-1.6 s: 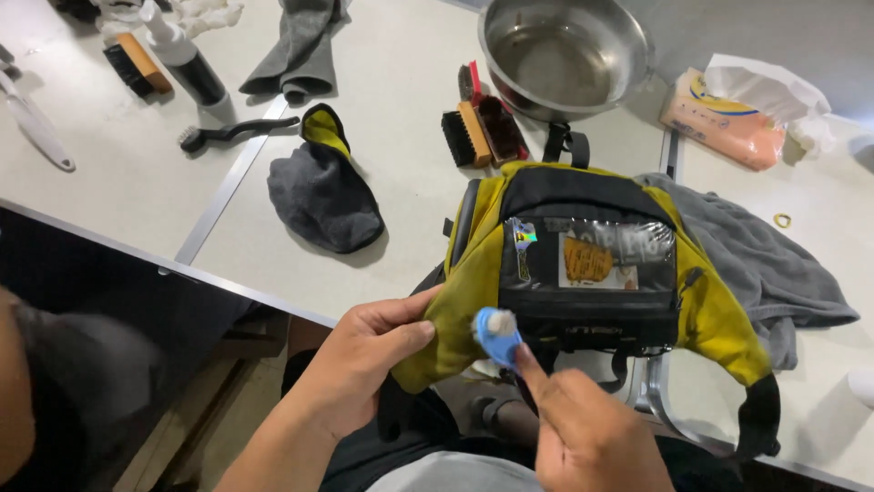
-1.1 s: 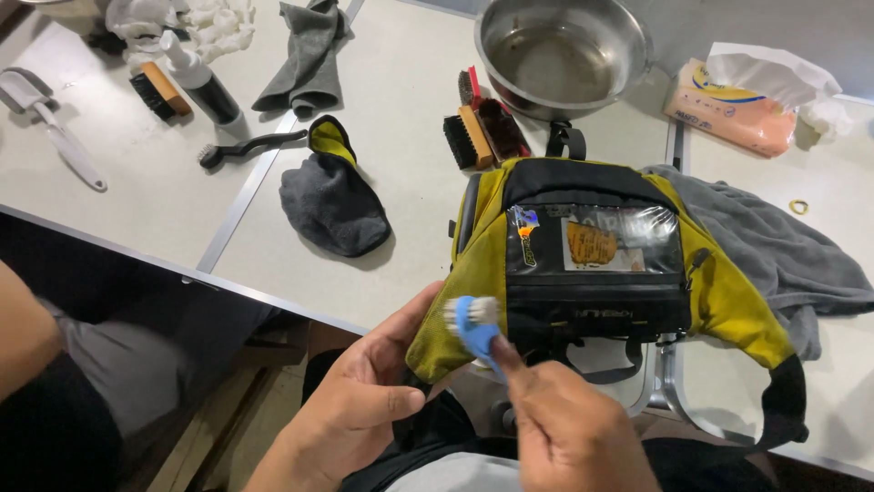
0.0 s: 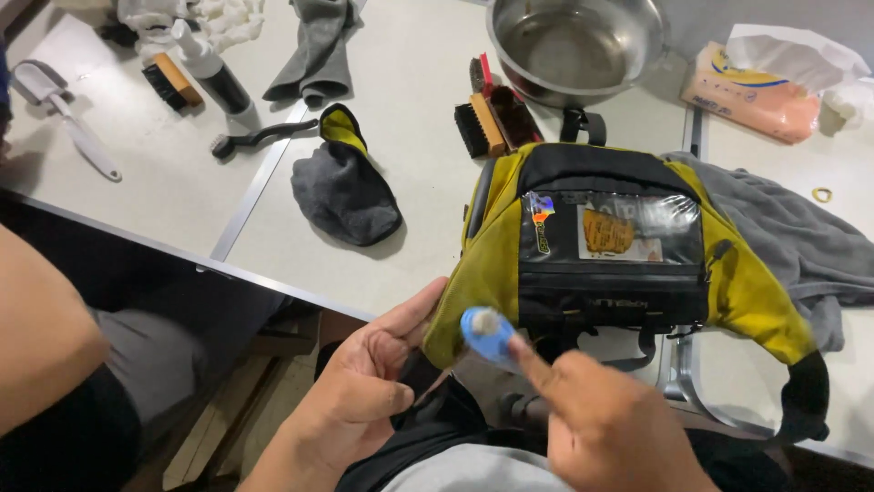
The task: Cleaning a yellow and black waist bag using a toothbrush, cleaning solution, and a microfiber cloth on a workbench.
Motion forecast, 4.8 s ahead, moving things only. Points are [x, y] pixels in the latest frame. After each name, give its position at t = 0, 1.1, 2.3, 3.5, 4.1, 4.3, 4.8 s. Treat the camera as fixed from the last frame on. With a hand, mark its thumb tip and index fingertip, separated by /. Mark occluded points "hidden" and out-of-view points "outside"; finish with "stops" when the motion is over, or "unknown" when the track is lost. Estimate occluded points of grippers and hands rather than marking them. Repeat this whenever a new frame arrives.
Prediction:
yellow and black waist bag: [609, 246] [620, 234] [618, 230] [622, 238] [630, 242] [628, 237] [628, 244]
blue long-handled brush: [526, 364] [497, 383] [506, 361] [583, 396] [557, 372] [556, 377] [561, 393]
left hand: [418, 393]/[445, 278] [409, 393]/[446, 281] [413, 387]/[445, 275] [500, 322]/[467, 249] [501, 320]/[480, 269] [495, 310]/[482, 267] [495, 304]/[487, 271]
right hand: [560, 400]/[502, 334] [541, 412]/[471, 348] [539, 397]/[481, 335] [588, 416]/[585, 370] [557, 394]/[555, 332] [563, 412]/[546, 347] [577, 433]/[553, 361]

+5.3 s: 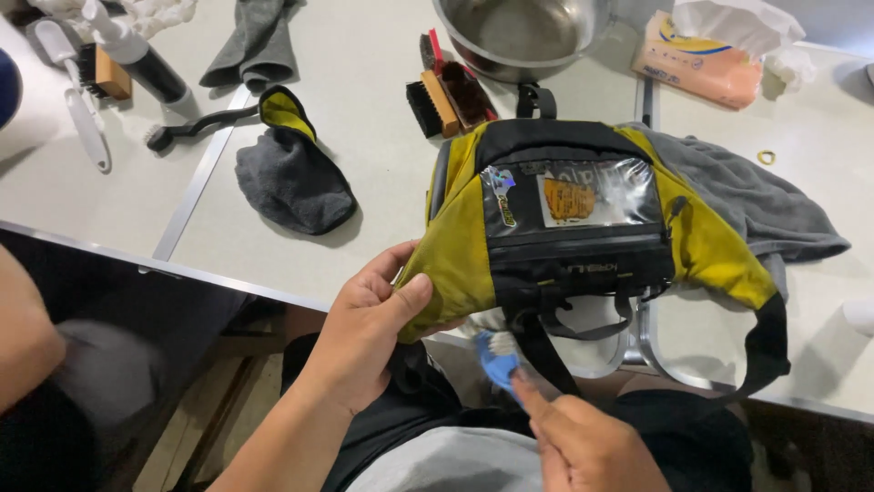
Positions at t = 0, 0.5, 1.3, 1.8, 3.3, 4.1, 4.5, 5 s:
yellow and black waist bag: [571, 219] [569, 219] [569, 212] [566, 221] [561, 204] [561, 202] [539, 208] [540, 210]
blue long-handled brush: [524, 396] [514, 352] [503, 355] [481, 325] [488, 286] [469, 328] [711, 382] [754, 285]
left hand: [429, 276]/[436, 244] [438, 317]/[438, 244] [431, 317]/[442, 244] [428, 326]/[447, 256] [371, 383]/[433, 262] [349, 345]/[409, 230] [360, 278]/[342, 197] [397, 241]/[378, 214]
right hand: [537, 425]/[509, 360] [536, 375]/[499, 322] [537, 385]/[489, 326] [528, 369]/[482, 298] [529, 347]/[468, 276] [500, 364]/[452, 292] [687, 386]/[713, 340] [686, 284]/[746, 303]

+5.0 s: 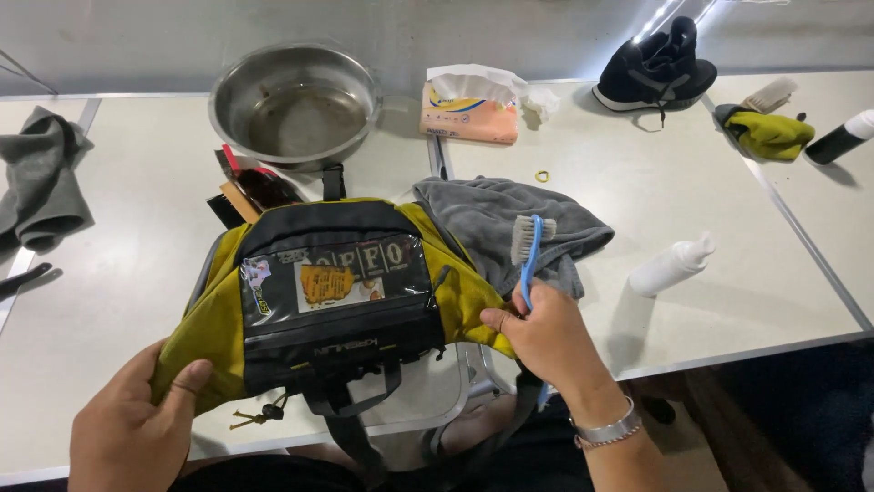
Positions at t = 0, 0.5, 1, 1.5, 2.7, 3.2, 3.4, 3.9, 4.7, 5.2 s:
yellow and black waist bag: [336, 294] [335, 298] [345, 303] [353, 306] [336, 303] [339, 281] [341, 272] [338, 277] [349, 284] [352, 283]
blue long-handled brush: [529, 303] [544, 331] [527, 300] [516, 300] [527, 338] [551, 358] [548, 362] [548, 374] [600, 344] [586, 315]
left hand: [200, 367]/[183, 343] [167, 356]/[177, 337] [189, 344]/[179, 331] [185, 362]/[201, 348] [437, 384]/[451, 352] [435, 345]/[442, 324] [432, 341]/[433, 324] [489, 408]/[483, 397] [514, 397]/[509, 366] [516, 402]/[508, 372]
right hand: [485, 317]/[525, 322] [513, 339]/[541, 331] [488, 303]/[524, 312] [496, 315]/[512, 310] [505, 350]/[525, 334] [515, 372]/[546, 358] [517, 381]/[545, 365] [512, 387]/[548, 379] [571, 347]/[583, 346] [539, 329]/[570, 341]

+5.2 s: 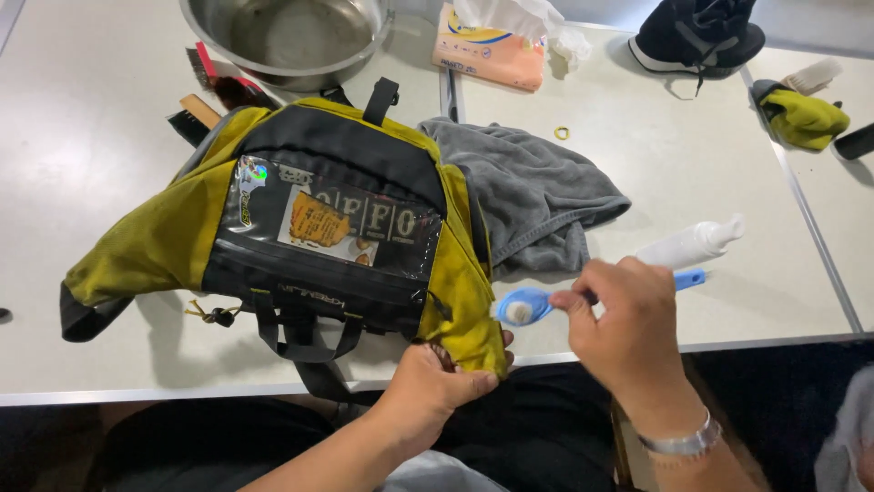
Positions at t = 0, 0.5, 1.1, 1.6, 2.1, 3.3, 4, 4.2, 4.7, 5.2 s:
blue long-handled brush: [594, 294] [567, 299] [592, 263] [596, 300] [561, 275] [602, 284] [612, 222] [632, 210] [616, 245] [616, 245]
large gray microfiber cloth: [530, 191] [530, 191] [530, 191] [530, 191] [530, 191] [530, 191] [530, 191] [530, 191] [514, 175] [571, 90]
left hand: [500, 377]/[495, 343] [496, 376]/[496, 336] [496, 380]/[497, 335] [496, 376]/[494, 334] [497, 379]/[498, 339] [379, 417]/[402, 361] [102, 292]/[117, 282] [117, 304]/[133, 303] [119, 324]/[127, 309] [116, 369]/[175, 314]
right hand: [539, 303]/[571, 321] [532, 286]/[558, 306] [533, 269]/[553, 296] [540, 303]/[561, 322] [539, 257]/[537, 281] [602, 296]/[597, 265] [610, 254]/[611, 211] [603, 233]/[610, 223] [509, 215]/[522, 199] [599, 165]/[595, 143]

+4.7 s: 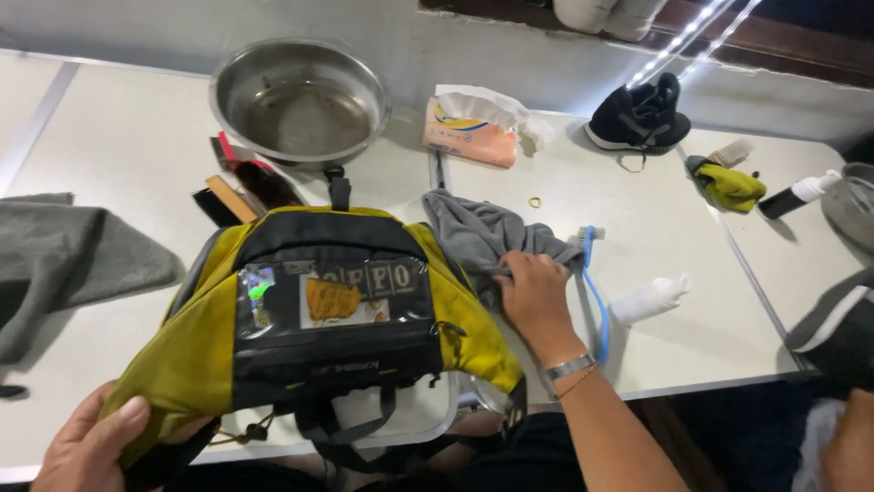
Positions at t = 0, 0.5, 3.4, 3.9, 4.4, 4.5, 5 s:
yellow and black waist bag: [335, 303] [352, 299] hidden hidden hidden [356, 262] [328, 319]
large gray microfiber cloth: [498, 243] [551, 187] [215, 356] [223, 367] [253, 403] [344, 362] [465, 325]
left hand: [149, 395]/[154, 381] [171, 436]/[214, 382] unknown
right hand: [497, 277]/[506, 263] [573, 242]/[568, 225] [188, 437]/[177, 368] [228, 422]/[207, 384] [306, 418]/[273, 393] [377, 362]/[351, 344] [488, 323]/[463, 295]

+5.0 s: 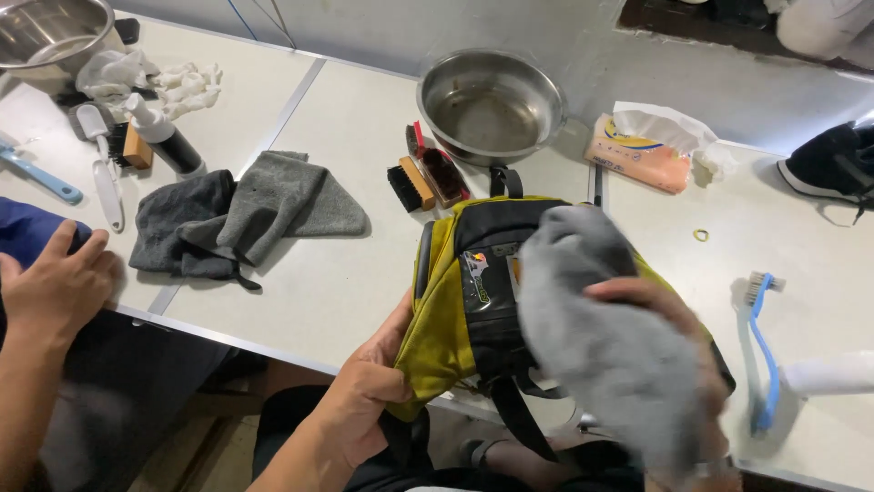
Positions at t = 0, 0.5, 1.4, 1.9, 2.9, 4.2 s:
yellow and black waist bag: [498, 287] [591, 259] [567, 264] [544, 277] [538, 278] [539, 296]
large gray microfiber cloth: [608, 335] [468, 317] [657, 404] [750, 446] [702, 226] [702, 226]
left hand: [413, 399]/[435, 277] [390, 370]/[430, 287] [328, 313]/[419, 268] [422, 349]/[405, 285] [394, 328]/[427, 316] [430, 230]/[424, 208]
right hand: [638, 338]/[614, 304] [431, 419]/[395, 352] unknown

